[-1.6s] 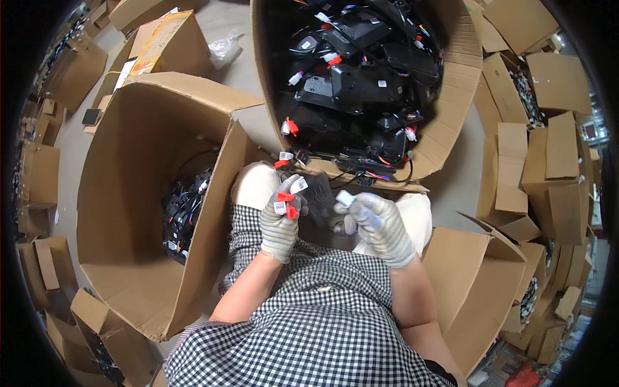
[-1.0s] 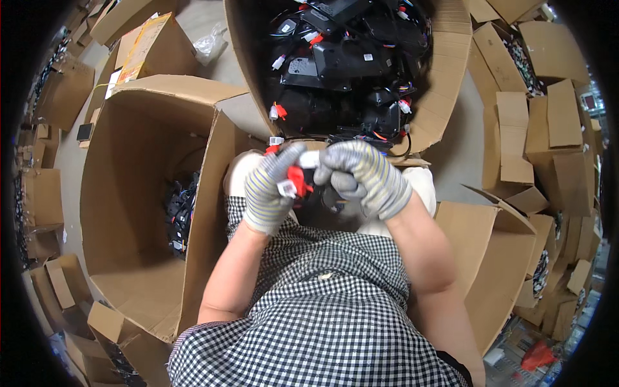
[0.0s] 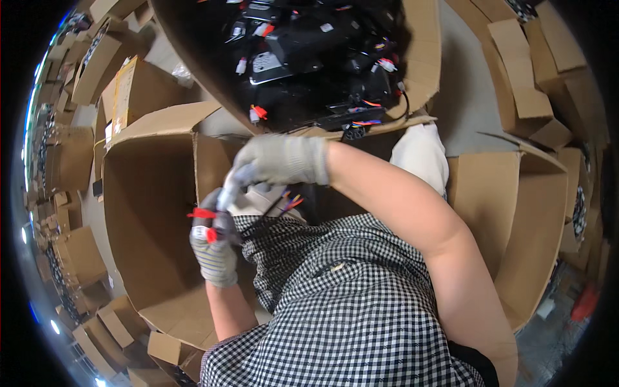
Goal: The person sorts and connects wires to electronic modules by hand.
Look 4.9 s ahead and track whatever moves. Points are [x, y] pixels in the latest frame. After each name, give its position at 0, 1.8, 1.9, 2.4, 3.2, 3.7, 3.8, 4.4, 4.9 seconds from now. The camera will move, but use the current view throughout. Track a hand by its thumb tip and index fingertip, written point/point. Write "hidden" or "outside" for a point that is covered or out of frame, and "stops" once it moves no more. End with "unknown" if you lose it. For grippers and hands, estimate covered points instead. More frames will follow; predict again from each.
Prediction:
white test plug with cable: [226, 196] [347, 244] [345, 242] [341, 238] [366, 116] [338, 204] [340, 204] [364, 176] [368, 210]
bunch of black modules with red and white connectors: [227, 223] [321, 239] [321, 237] [320, 232] [302, 224] [308, 177] [307, 177] [320, 189] [338, 200]
left hand: [227, 217]/[219, 195] [337, 254]/[339, 241] [337, 256]/[339, 243] [331, 250]/[334, 236] [312, 223]/[321, 215] [312, 166]/[318, 148] [309, 170]/[319, 146] [338, 185]/[337, 181] [356, 217]/[354, 206]
right hand: [233, 185]/[241, 187] [360, 244]/[365, 240] [357, 243]/[364, 240] [350, 239]/[353, 235] [370, 128]/[365, 125] [350, 209]/[352, 209] [351, 209]/[355, 208] [372, 182]/[370, 178] [380, 211]/[377, 210]

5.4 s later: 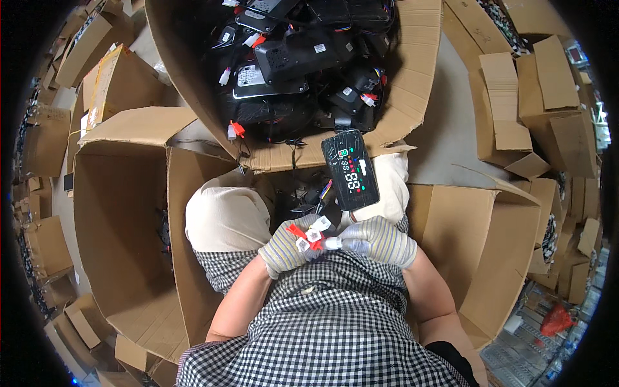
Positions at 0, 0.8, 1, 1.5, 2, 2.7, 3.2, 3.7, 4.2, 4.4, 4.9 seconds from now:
white test plug with cable: [334, 243] [337, 114] [344, 188] [334, 255] [300, 248] [318, 240] [318, 236] [331, 88] [317, 208] [325, 223] [313, 208]
bunch of black modules with red and white connectors: [309, 228] [311, 217] [296, 226] [301, 252] [269, 245] [295, 230] [295, 230] [298, 230] [269, 215] [265, 215] [284, 222]
black display module with cable: [350, 170] [350, 170] [341, 160] [345, 180] [321, 198] [318, 201] hidden hidden hidden hidden hidden
black display module with cable: hidden hidden [277, 95] [279, 121] [272, 154] [276, 162] [277, 164] [277, 158] [275, 150] [269, 150] [269, 150]
black display module with cable: hidden [350, 16] [350, 16] [350, 16] [350, 16] [350, 16] [350, 16] [350, 16] [336, 146] [336, 163] hidden
left hand: [331, 249]/[330, 230] [328, 223]/[332, 210] [312, 222]/[311, 204] [316, 265]/[324, 245] [278, 243]/[274, 245] [302, 243]/[306, 232] [305, 241]/[307, 240] [313, 245]/[314, 239] [277, 207]/[284, 194] [262, 197]/[274, 192] [299, 226]/[298, 209]
right hand: [346, 245]/[343, 244] [344, 116]/[346, 121] [355, 201]/[346, 193] [340, 262]/[328, 254] [309, 251]/[310, 257] [324, 238]/[319, 251] [324, 232]/[316, 241] [337, 91]/[346, 93] [322, 209]/[328, 204] [330, 224]/[331, 222] [321, 214]/[323, 214]

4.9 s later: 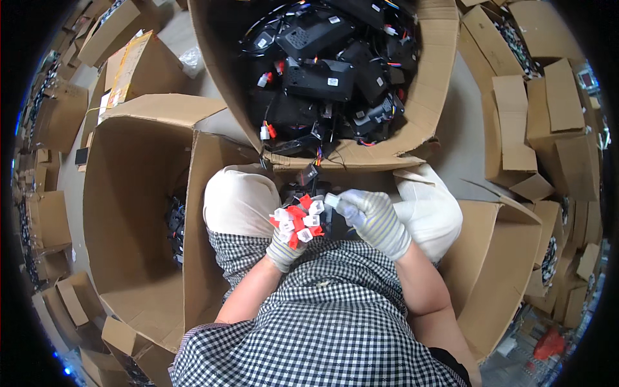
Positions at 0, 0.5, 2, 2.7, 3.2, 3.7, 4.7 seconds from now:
white test plug with cable: [332, 200] [301, 190] [462, 137] [374, 153] [339, 124] [317, 181] [335, 203]
bunch of black modules with red and white connectors: [300, 215] [277, 211] [270, 174] [137, 253] [176, 225] stops
bunch of black modules with red and white connectors: hidden hidden hidden hidden hidden [320, 139] [315, 191]
left hand: [314, 221]/[313, 205] [279, 203]/[281, 192] [33, 226]/[30, 167] [84, 241]/[84, 235] [171, 238]/[163, 225] [295, 204]/[287, 175] [318, 208]/[330, 209]
right hand: [340, 206]/[340, 208] [308, 189]/[310, 201] [465, 154]/[454, 147] [382, 157]/[375, 161] [335, 124]/[332, 128] [319, 191]/[317, 183] [348, 207]/[346, 199]

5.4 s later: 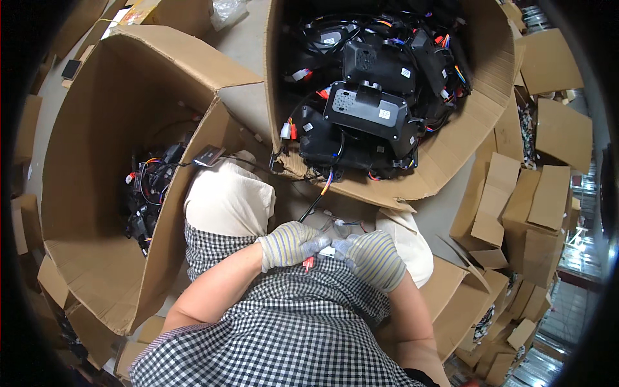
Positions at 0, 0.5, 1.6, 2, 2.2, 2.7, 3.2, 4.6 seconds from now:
white test plug with cable: [330, 251] [344, 168] [366, 198] [426, 204] [404, 211] [398, 129] [396, 219] [363, 249]
bunch of black modules with red and white connectors: [314, 213] [323, 201] [313, 201] [316, 196] [315, 194] [314, 198] [315, 210] [334, 227]
black display module with cable: hidden hidden [368, 176] [371, 180] [371, 180] [366, 186] [387, 164] [388, 176]
left hand: [326, 243]/[319, 248] [334, 237]/[333, 226] [318, 214]/[319, 199] [309, 212]/[318, 204] [314, 207]/[319, 199] [319, 215]/[322, 205] [322, 225]/[324, 212] [350, 247]/[343, 243]
right hand: [348, 255]/[350, 253] [354, 176]/[354, 173] [365, 210]/[362, 198] [423, 198]/[417, 193] [397, 213]/[390, 210] [400, 137]/[388, 130] [391, 226]/[389, 217] [376, 258]/[373, 256]

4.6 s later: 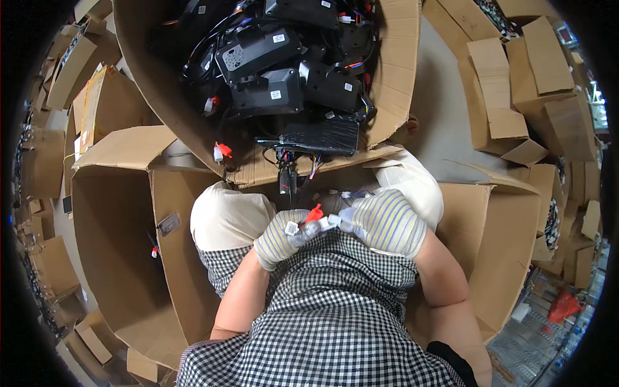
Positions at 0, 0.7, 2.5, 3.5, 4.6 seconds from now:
white test plug with cable: [335, 221] [331, 235] [329, 205] [313, 209] [321, 90]
bunch of black modules with red and white connectors: [300, 213] [304, 216] [256, 178] [292, 221] [275, 203]
left hand: [320, 225]/[322, 222] [325, 240]/[321, 236] [251, 178]/[258, 168] [307, 220]/[303, 197] [291, 206]/[288, 201]
right hand: [353, 225]/[350, 223] [342, 236]/[340, 234] [330, 214]/[328, 202] [326, 206]/[320, 227] [329, 93]/[328, 92]

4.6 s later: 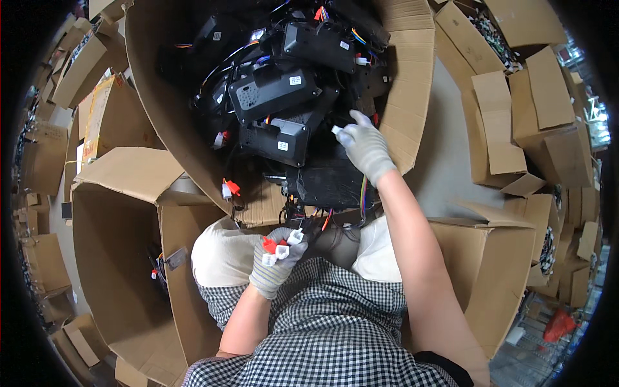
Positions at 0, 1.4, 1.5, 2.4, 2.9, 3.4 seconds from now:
white test plug with cable: [338, 131] [313, 191] [292, 199] [325, 270] [328, 275] [328, 262]
bunch of black modules with red and white connectors: [286, 242] [307, 277] [303, 282] [303, 268] [304, 269] [299, 256]
black display module with cable: [331, 186] [346, 200] [347, 201] [333, 198] stops
black display module with cable: hidden [381, 153] [335, 140] [330, 151] stops
left hand: [302, 246]/[299, 242] [326, 282]/[329, 267] [318, 288]/[320, 276] [313, 281]/[317, 262] [317, 281]/[318, 267] [308, 268]/[310, 255]
right hand: [345, 135]/[344, 132] [323, 194]/[326, 187] [297, 216]/[299, 208] [331, 273]/[340, 275] [332, 277]/[337, 282] [320, 260]/[324, 260]

